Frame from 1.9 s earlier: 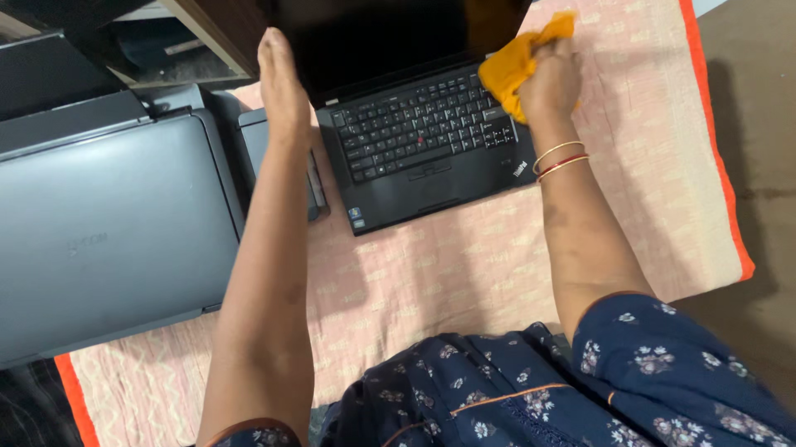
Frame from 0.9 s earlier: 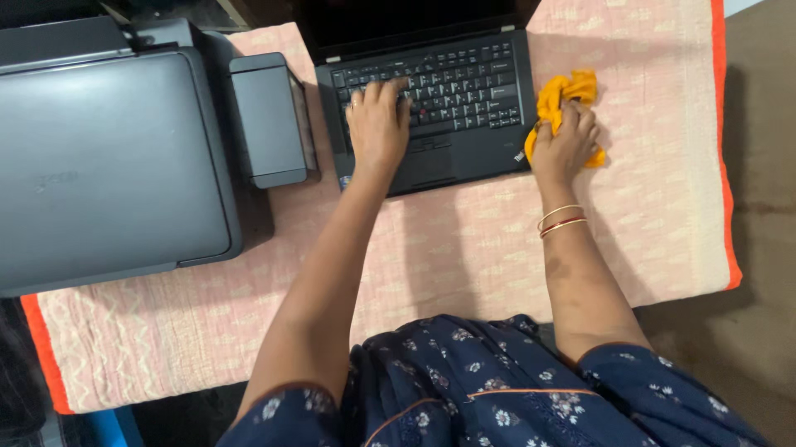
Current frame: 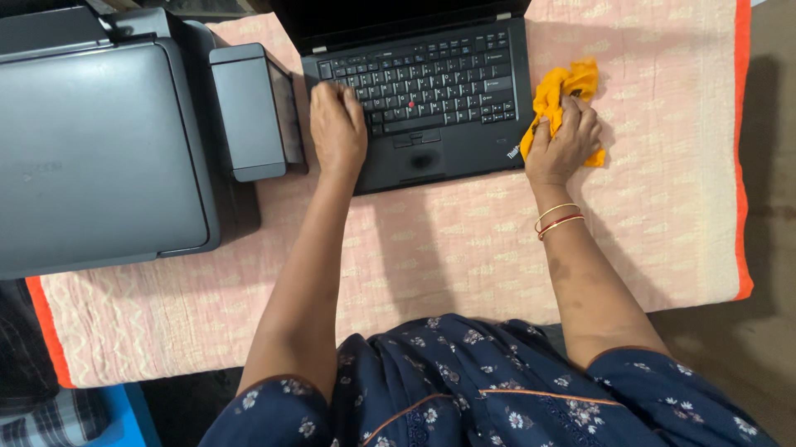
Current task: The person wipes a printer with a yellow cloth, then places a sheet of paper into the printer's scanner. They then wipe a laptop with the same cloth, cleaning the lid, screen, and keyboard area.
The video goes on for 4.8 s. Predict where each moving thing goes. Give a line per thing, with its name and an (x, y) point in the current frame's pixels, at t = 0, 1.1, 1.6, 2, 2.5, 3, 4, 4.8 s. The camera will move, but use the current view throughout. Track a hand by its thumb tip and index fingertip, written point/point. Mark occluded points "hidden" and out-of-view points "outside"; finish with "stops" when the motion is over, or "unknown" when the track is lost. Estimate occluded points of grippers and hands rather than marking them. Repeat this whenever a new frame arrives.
yellow cloth: (561, 104) (514, 56) (365, 49) (403, 31) (542, 25) (342, 14) outside (559, 127)
left hand: (349, 94)/(343, 96) (384, 171)/(344, 137) (384, 163)/(345, 130) (385, 164)/(346, 130) (385, 162)/(346, 130) (387, 160)/(347, 126) (390, 156)/(348, 125) (384, 161)/(339, 131)
right hand: (542, 117)/(564, 97) (516, 61)/(526, 39) (341, 42)/(330, 34) (378, 33)/(369, 28) (504, 8)/outside (297, 27)/(296, 22) outside (546, 132)/(529, 119)

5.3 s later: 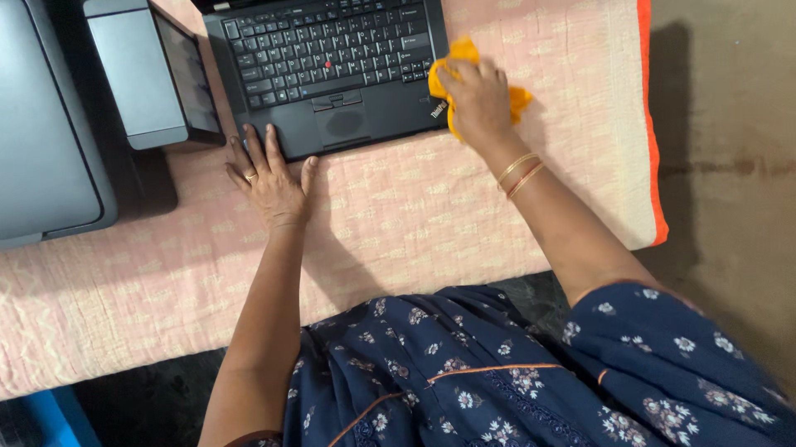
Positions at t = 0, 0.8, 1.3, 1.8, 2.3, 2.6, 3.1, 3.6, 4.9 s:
yellow cloth: (470, 87) (386, 96) (357, 102) (356, 88) (313, 152) (284, 39) (310, 94) (387, 136) (345, 103)
left hand: (317, 156)/(268, 126) (307, 165)/(258, 133) (323, 157)/(272, 125) (329, 154)/(282, 120) (321, 163)/(276, 130) (317, 164)/(276, 135) (303, 165)/(267, 136) (231, 186)/(239, 165) (325, 134)/(300, 101)
right hand: (459, 92)/(439, 73) (393, 104)/(373, 79) (352, 110)/(340, 86) (342, 102)/(335, 73) (298, 138)/(288, 130) (272, 44)/(260, 33) (295, 107)/(289, 103) (366, 163)/(375, 132) (338, 134)/(317, 102)

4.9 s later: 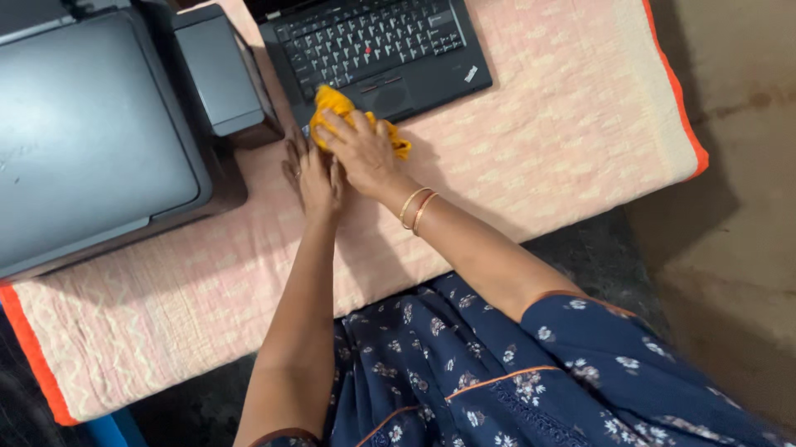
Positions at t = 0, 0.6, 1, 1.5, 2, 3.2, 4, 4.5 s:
yellow cloth: (348, 122) (506, 81) (345, 23) (309, 21) outside (470, 40) (348, 92) outside
left hand: (332, 154)/(307, 127) (334, 156)/(303, 124) (328, 159)/(295, 130) (325, 163)/(292, 134) (325, 164)/(293, 135) (324, 162)/(289, 134) (316, 165)/(281, 137) (317, 169)/(283, 140)
right hand: (345, 151)/(322, 125) (494, 88)/(494, 50) (342, 41)/(318, 14) (296, 31)/(276, 25) (436, 2)/outside (474, 56)/(452, 34) (375, 92)/(361, 73) outside

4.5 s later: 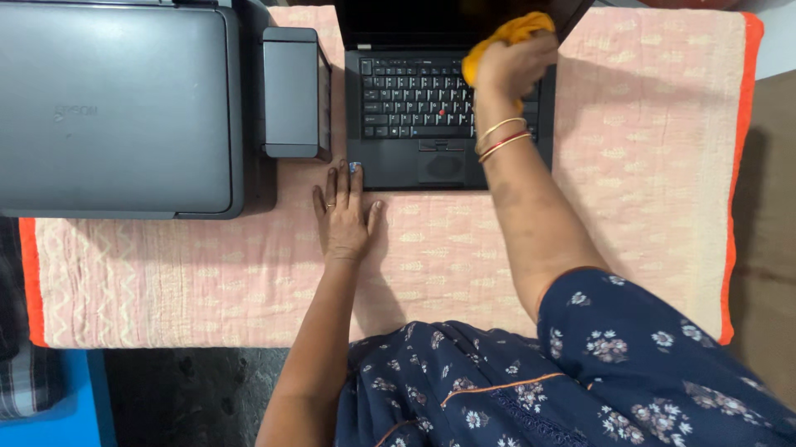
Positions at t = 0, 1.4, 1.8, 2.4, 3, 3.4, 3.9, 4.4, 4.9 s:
yellow cloth: (505, 47) (382, 46) outside (453, 63) (558, 83) (522, 200) (411, 168) (354, 190) (336, 195)
left hand: (380, 202)/(356, 165) (378, 199)/(355, 163) (377, 198)/(353, 162) (379, 198)/(355, 162) (376, 201)/(351, 165) (374, 205)/(347, 168) (359, 249)/(333, 215) (338, 274)/(315, 245) (219, 297)/(186, 283)
right hand: (507, 43)/(541, 33) (355, 49)/(342, 30) (356, 3)/outside (449, 68)/(424, 61) (560, 91)/(545, 65) (535, 208)/(520, 189) (406, 185)/(392, 160) (350, 202)/(341, 191) (320, 228)/(330, 203)

